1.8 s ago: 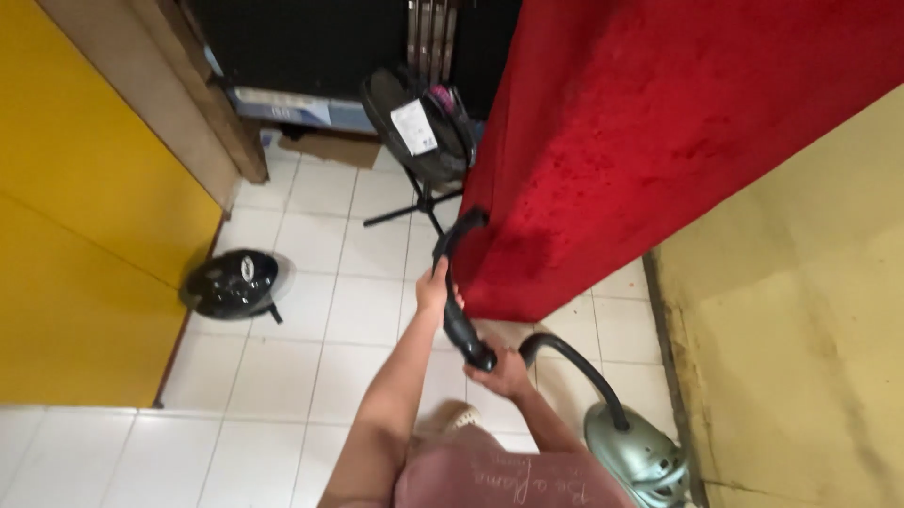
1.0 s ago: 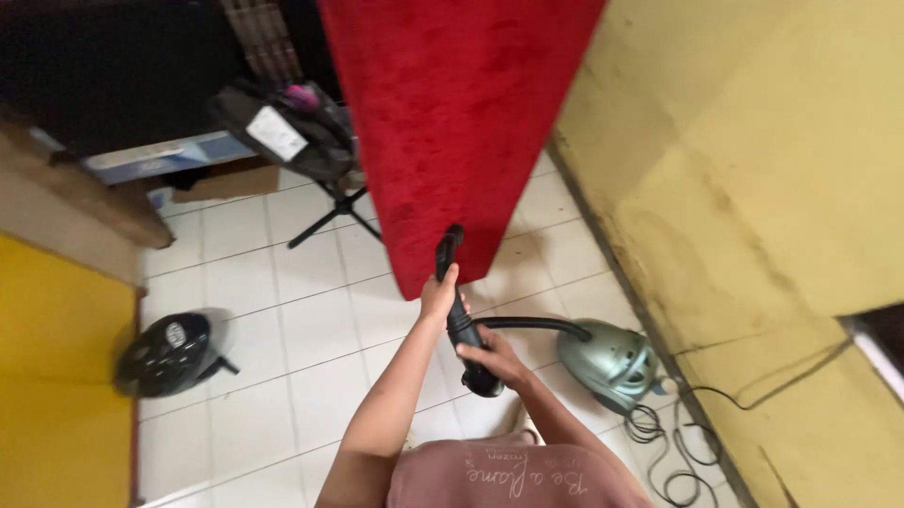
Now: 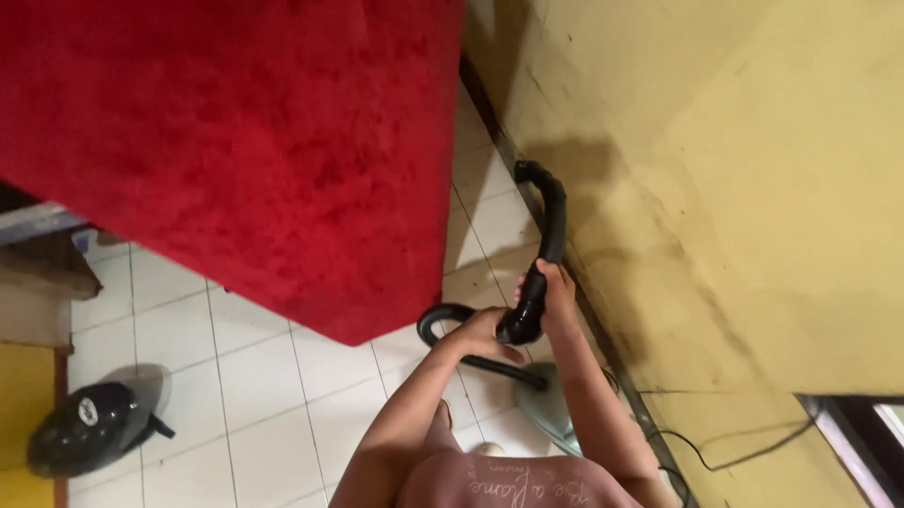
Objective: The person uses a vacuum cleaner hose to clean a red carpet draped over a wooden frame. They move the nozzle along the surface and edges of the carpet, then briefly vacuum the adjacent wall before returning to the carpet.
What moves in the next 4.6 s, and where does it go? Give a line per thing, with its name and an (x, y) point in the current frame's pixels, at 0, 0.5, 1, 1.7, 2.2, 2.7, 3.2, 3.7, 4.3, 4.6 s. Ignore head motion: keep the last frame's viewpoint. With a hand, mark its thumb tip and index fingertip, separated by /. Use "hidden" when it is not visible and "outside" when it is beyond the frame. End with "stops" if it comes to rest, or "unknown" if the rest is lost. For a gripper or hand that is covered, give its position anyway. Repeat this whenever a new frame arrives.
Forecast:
black vacuum hose with curved nozzle: (533, 294) (514, 248) (507, 200) (496, 244) (504, 291) (505, 295) (521, 233) (503, 180) (508, 218) (499, 259)
left hand: (524, 364)/(517, 326) (513, 292)/(507, 278) (518, 234)/(504, 231) (503, 279)/(495, 277) (505, 333)/(496, 325) (502, 341)/(492, 327) (510, 281)/(502, 262) (501, 221)/(492, 221) (501, 264)/(494, 252) (495, 307)/(478, 300)
right hand: (537, 257)/(537, 268) (517, 194)/(517, 207) (498, 145)/(501, 159) (481, 197)/(485, 207) (492, 247)/(496, 255) (500, 246)/(502, 256) (524, 181)/(524, 194) (491, 127)/(495, 139) (497, 170)/(498, 181) (488, 214)/(488, 226)

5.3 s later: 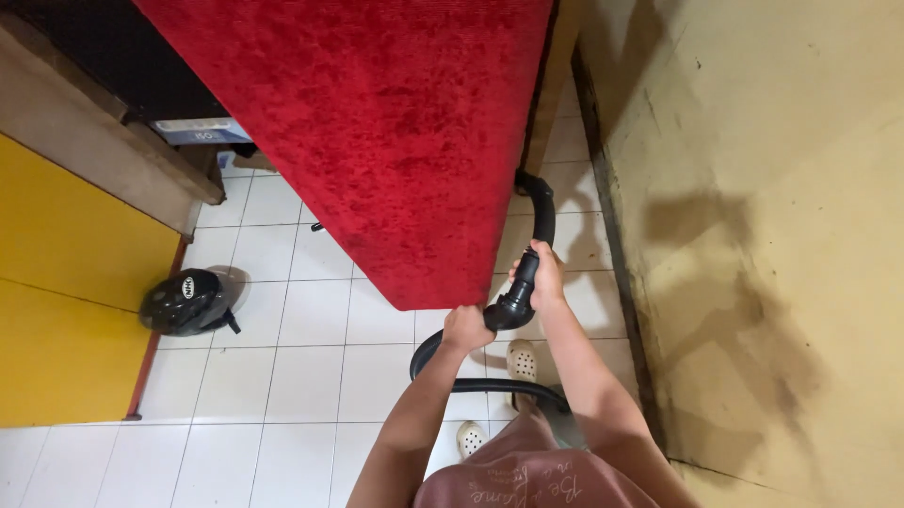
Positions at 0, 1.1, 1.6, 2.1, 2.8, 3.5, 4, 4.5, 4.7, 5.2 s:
black vacuum hose with curved nozzle: (521, 286) (570, 170) (542, 219) (527, 276) (544, 269) (550, 203) (533, 228) (524, 279) (521, 278) (541, 239)
left hand: (491, 334)/(481, 320) (555, 220)/(539, 214) (520, 269)/(507, 257) (497, 327)/(493, 309) (508, 318)/(505, 301) (533, 245)/(524, 245) (519, 274)/(508, 270) (497, 329)/(489, 321) (489, 328)/(480, 318) (510, 294)/(504, 276)
right hand: (529, 238)/(525, 250) (570, 113)/(567, 132) (547, 164)/(542, 180) (539, 226)/(534, 240) (556, 218)/(551, 234) (550, 156)/(547, 172) (534, 181)/(531, 196) (530, 232)/(527, 248) (531, 232)/(526, 248) (554, 182)/(549, 200)

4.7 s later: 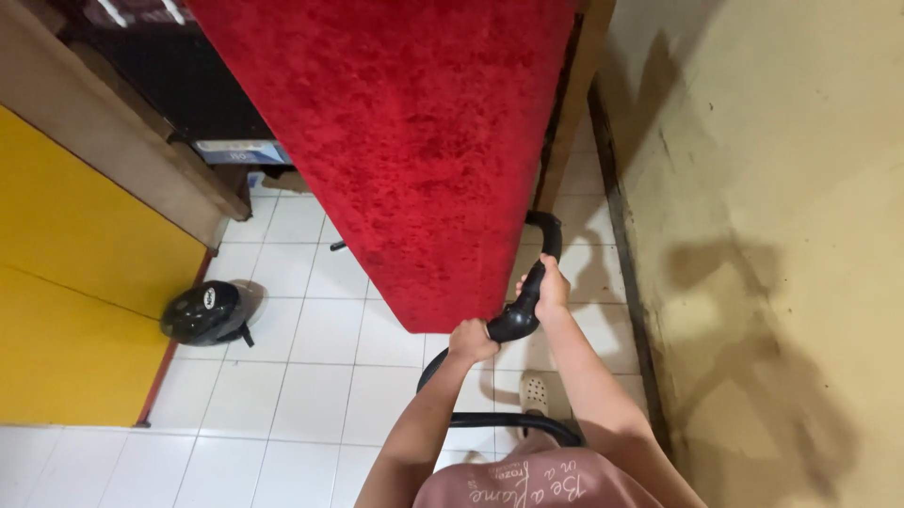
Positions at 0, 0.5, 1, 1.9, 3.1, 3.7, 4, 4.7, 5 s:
black vacuum hose with curved nozzle: (528, 296) (548, 257) (589, 182) (557, 237) (573, 242) (570, 202) (565, 222) (547, 296) (544, 304)
left hand: (495, 344)/(487, 335) (516, 310)/(511, 293) (554, 237)/(553, 226) (531, 288)/(525, 273) (536, 294)/(533, 273) (540, 254)/(530, 246) (535, 275)/(526, 266) (507, 343)/(501, 326) (505, 349)/(499, 331)
right hand: (538, 252)/(534, 268) (560, 203)/(556, 220) (605, 119)/(601, 138) (564, 174)/(560, 193) (595, 183)/(585, 202) (578, 140)/(568, 161) (575, 161)/(564, 181) (562, 242)/(552, 255) (562, 250)/(552, 262)

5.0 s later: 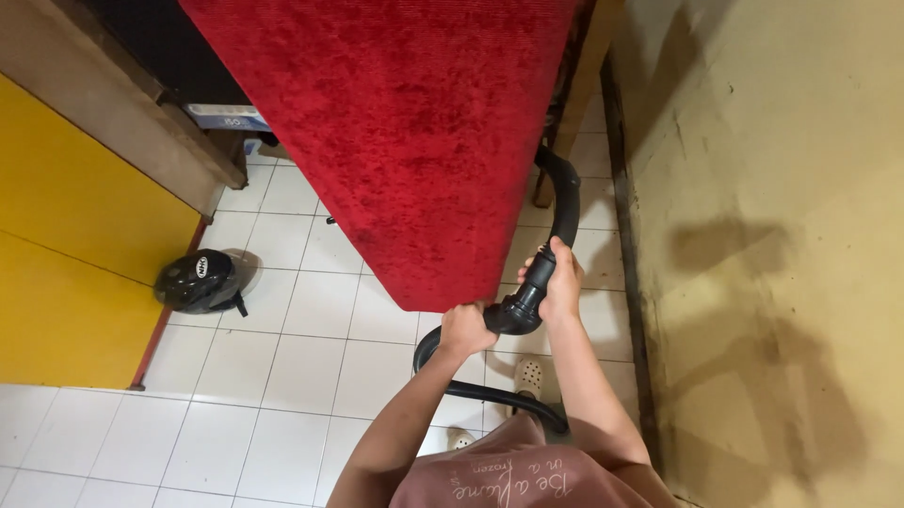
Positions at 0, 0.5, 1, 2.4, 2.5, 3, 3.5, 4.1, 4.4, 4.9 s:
black vacuum hose with curved nozzle: (531, 291) (566, 253) (559, 223) (507, 312) (513, 338) (535, 462) (440, 407) (328, 306) (299, 281) (304, 244)
left hand: (489, 333)/(485, 315) (524, 298)/(521, 278) (533, 271)/(525, 262) (464, 340)/(470, 334) (472, 360)/(477, 355) (489, 493)/(488, 477) (450, 435)/(447, 424) (307, 301)/(323, 292) (286, 245)/(297, 250) (276, 196)/(291, 209)
right hand: (551, 236)/(541, 249) (587, 196)/(574, 212) (565, 172)/(562, 192) (530, 268)/(517, 283) (536, 293)/(526, 308) (559, 415)/(547, 428) (406, 371)/(414, 386) (298, 282)/(323, 283) (277, 289)/(295, 266) (315, 294)/(322, 258)

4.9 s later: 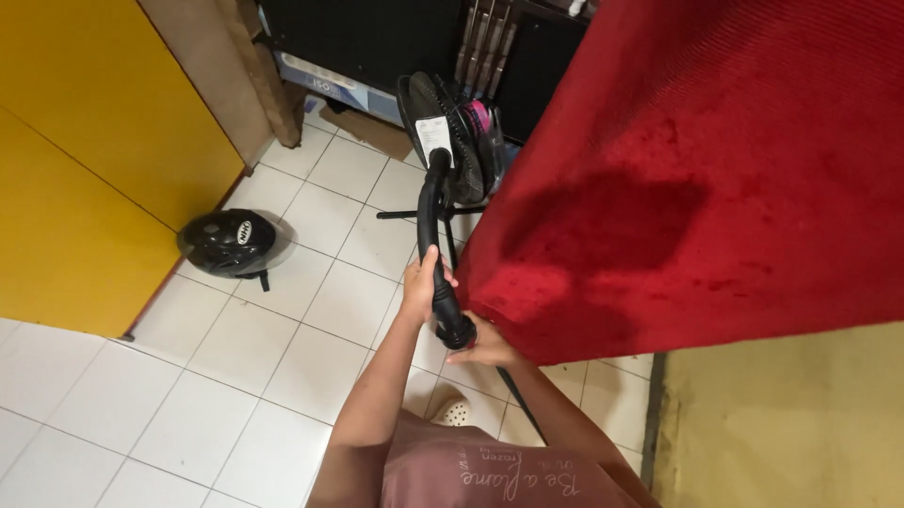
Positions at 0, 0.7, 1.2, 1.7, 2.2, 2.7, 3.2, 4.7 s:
black vacuum hose with curved nozzle: (445, 303) (450, 244) (456, 255) (457, 279) (452, 319) (453, 371) (440, 389) (462, 264)
left hand: (435, 244)/(445, 262) (457, 172)/(453, 197) (473, 178)/(469, 210) (475, 221)/(469, 235) (463, 265)/(459, 271) (457, 311)/(453, 314) (442, 331)/(437, 334) (474, 219)/(472, 224)
right hand: (444, 364)/(451, 319) (444, 311)/(459, 279) (441, 304)/(456, 282) (437, 324)/(462, 307) (439, 372)/(462, 347) (448, 430)/(464, 400) (441, 449)/(454, 414) (450, 312)/(472, 290)

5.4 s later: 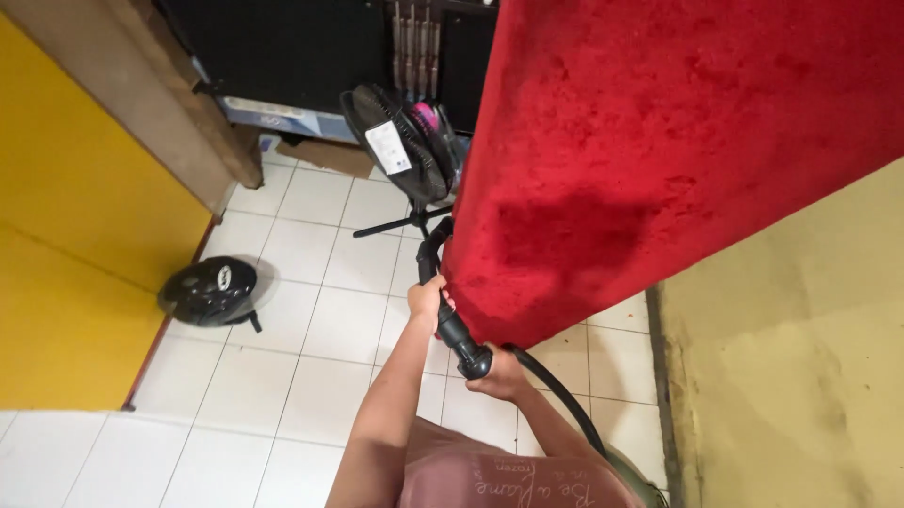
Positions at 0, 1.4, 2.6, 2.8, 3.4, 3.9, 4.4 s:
black vacuum hose with curved nozzle: (455, 332) (419, 248) (449, 304) (451, 324) (453, 356) (423, 311) (417, 274)
left hand: (446, 280)/(446, 287) (415, 199)/(414, 206) (443, 255)/(441, 260) (443, 274)/(441, 280) (439, 307)/(438, 312) (406, 262)/(404, 270) (409, 231)/(407, 234)
right hand: (460, 386)/(475, 358) (416, 299)/(432, 275) (458, 358)/(471, 330) (465, 378)/(476, 350) (475, 407)/(480, 378) (445, 358)/(446, 328) (427, 319)/(438, 298)

